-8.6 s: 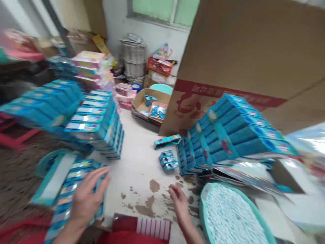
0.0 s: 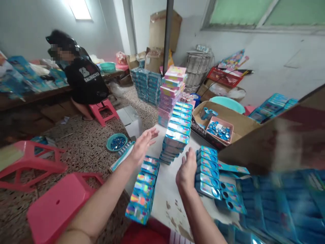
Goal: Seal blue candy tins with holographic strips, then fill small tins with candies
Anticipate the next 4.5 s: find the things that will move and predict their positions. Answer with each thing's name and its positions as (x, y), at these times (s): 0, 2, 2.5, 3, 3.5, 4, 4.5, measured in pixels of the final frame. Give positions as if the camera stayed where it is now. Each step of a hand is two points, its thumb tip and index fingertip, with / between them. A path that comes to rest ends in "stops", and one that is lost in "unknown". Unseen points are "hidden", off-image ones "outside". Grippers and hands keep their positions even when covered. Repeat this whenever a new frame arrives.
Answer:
tall stack of sealed blue tins: (176, 132) hidden hidden (157, 113) (159, 118) stops
tray of sealed blue tins: (142, 190) (142, 190) (142, 190) (142, 190) (142, 190) (132, 192) (116, 216)

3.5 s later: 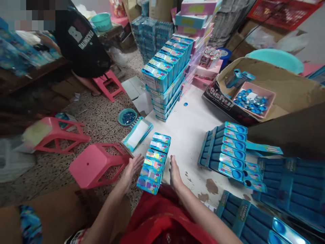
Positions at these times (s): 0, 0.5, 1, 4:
tray of sealed blue tins: (153, 163) (145, 168) (133, 187) (170, 60)
left hand: (132, 155)/(142, 152) (134, 154)/(145, 145) (122, 175)/(126, 164) (196, 146)/(194, 142)
right hand: (174, 154)/(171, 154) (156, 158)/(163, 149) (141, 173)/(150, 160) (269, 159)/(270, 147)

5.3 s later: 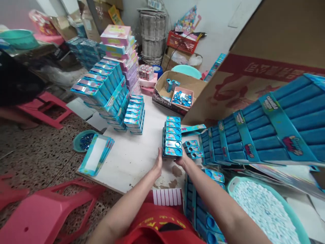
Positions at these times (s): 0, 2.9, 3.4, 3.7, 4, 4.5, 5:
stack of blue tins with round lids: (173, 138) (155, 147) stops
stack of blue tins with round lids: (206, 207) (214, 200) (216, 198) stops
left hand: (159, 148)/(166, 148) (196, 176)/(194, 174) (195, 182)/(192, 181) (151, 192)/(150, 189) (148, 191)/(148, 196) (152, 188)/(153, 191) (152, 186)/(154, 188)
right hand: (178, 140)/(166, 145) (231, 233)/(215, 234) (225, 215)/(214, 209) (191, 220)/(189, 214) (171, 199)/(176, 194) (171, 197)/(174, 188) (157, 195)/(155, 189)

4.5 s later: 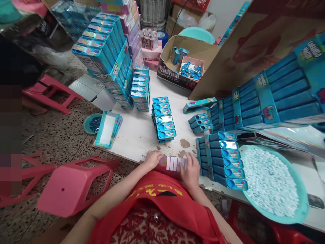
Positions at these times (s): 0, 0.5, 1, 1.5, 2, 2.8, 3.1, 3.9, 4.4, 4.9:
holographic sealing strip: hidden (164, 160) (165, 160) (166, 150) (163, 136) stops
holographic sealing strip: hidden hidden hidden hidden hidden hidden (160, 159) (159, 149) (161, 128) (163, 128)
left hand: (162, 156)/(163, 159) (162, 154)/(164, 156) (163, 154)/(165, 155) (164, 151)/(165, 154) (159, 136)/(157, 133) (158, 159)/(158, 162) (159, 156)/(159, 158) (157, 150)/(160, 151) (158, 129)/(156, 128) (154, 156)/(154, 157)
right hand: (180, 162)/(182, 154) (167, 161)/(165, 156) (166, 161)/(166, 164) (170, 147)/(172, 148) (168, 133)/(170, 135) (164, 161)/(162, 158) (163, 163)/(161, 161) (165, 147)/(167, 148) (165, 125)/(171, 125) (171, 151)/(171, 149)

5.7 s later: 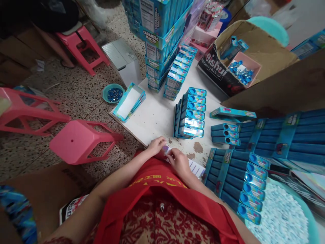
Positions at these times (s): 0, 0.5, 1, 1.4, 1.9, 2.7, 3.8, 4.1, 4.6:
sheet of holographic strips: (184, 163) (182, 164) (182, 164) (182, 164) (182, 162) (181, 163) (174, 158) (181, 159) (183, 161)
holographic sealing strip: (167, 151) (188, 132) (191, 112) (194, 114) stops
holographic sealing strip: hidden hidden hidden hidden (163, 148) (182, 134) (195, 106) stops
left hand: (166, 143)/(168, 143) (182, 131)/(182, 133) (183, 111)/(184, 109) (171, 129)/(170, 126) (163, 145)/(163, 147) (177, 132)/(178, 135) (163, 148)/(163, 144) (162, 145)/(161, 149) (162, 145)/(161, 147)
right hand: (169, 153)/(168, 156) (195, 132)/(195, 134) (195, 112)/(201, 112) (205, 126)/(207, 123) (165, 152)/(162, 149) (187, 130)/(187, 133) (183, 134)/(181, 132) (163, 148)/(161, 145) (161, 151)/(160, 152)

